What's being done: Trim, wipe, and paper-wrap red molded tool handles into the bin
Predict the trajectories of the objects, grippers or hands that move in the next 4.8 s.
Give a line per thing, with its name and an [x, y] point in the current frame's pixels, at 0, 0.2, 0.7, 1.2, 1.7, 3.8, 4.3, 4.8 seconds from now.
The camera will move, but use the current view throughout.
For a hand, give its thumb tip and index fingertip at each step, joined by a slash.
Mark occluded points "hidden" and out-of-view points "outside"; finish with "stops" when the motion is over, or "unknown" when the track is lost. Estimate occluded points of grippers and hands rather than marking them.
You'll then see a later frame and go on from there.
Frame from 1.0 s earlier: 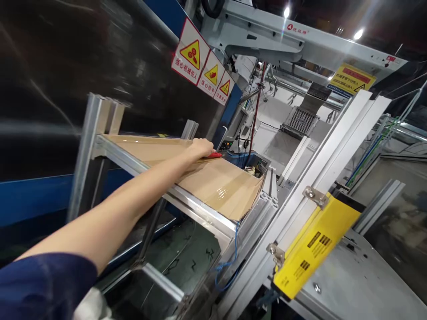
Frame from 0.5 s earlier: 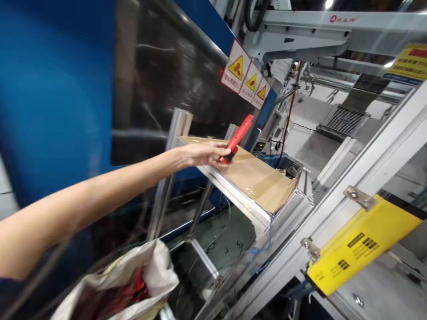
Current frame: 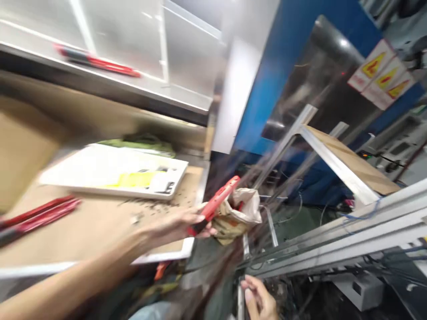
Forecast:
red molded tool handle with black grip: [213, 205] [90, 254] outside [47, 236] [91, 205] hidden [79, 220] [83, 218]
white wiping cloth: hidden hidden [150, 184] [146, 173] [61, 199] [42, 209] [77, 204] [98, 196]
left hand: [206, 220]/[216, 212] [75, 286]/[97, 254] outside unknown

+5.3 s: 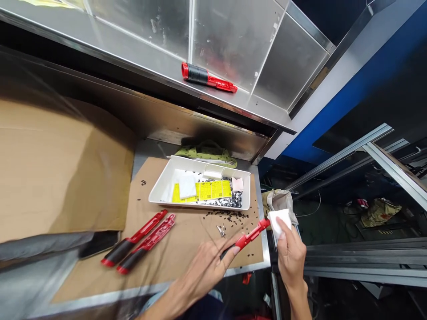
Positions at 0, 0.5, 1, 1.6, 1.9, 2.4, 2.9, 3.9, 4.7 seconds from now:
red molded tool handle with black grip: [246, 240] [238, 240] [239, 242] [233, 239] [231, 239] [236, 230] [236, 237] [234, 235] [192, 207]
white wiping cloth: [280, 222] [264, 225] [262, 221] [264, 215] [257, 224] [261, 209] [254, 216] [249, 219] [223, 187]
left hand: [242, 247]/[245, 237] [233, 230]/[240, 239] [235, 234]/[240, 240] [229, 229]/[231, 241] [229, 233]/[229, 246] [231, 231]/[231, 245] [231, 225]/[239, 232] [237, 247]/[238, 232] [183, 209]/[201, 214]
right hand: [279, 237]/[273, 220] [271, 239]/[263, 223] [262, 237]/[256, 223] [267, 228]/[264, 212] [258, 235]/[258, 217] [253, 232]/[250, 215] [252, 234]/[246, 219] [256, 228]/[250, 214] [228, 190]/[226, 182]

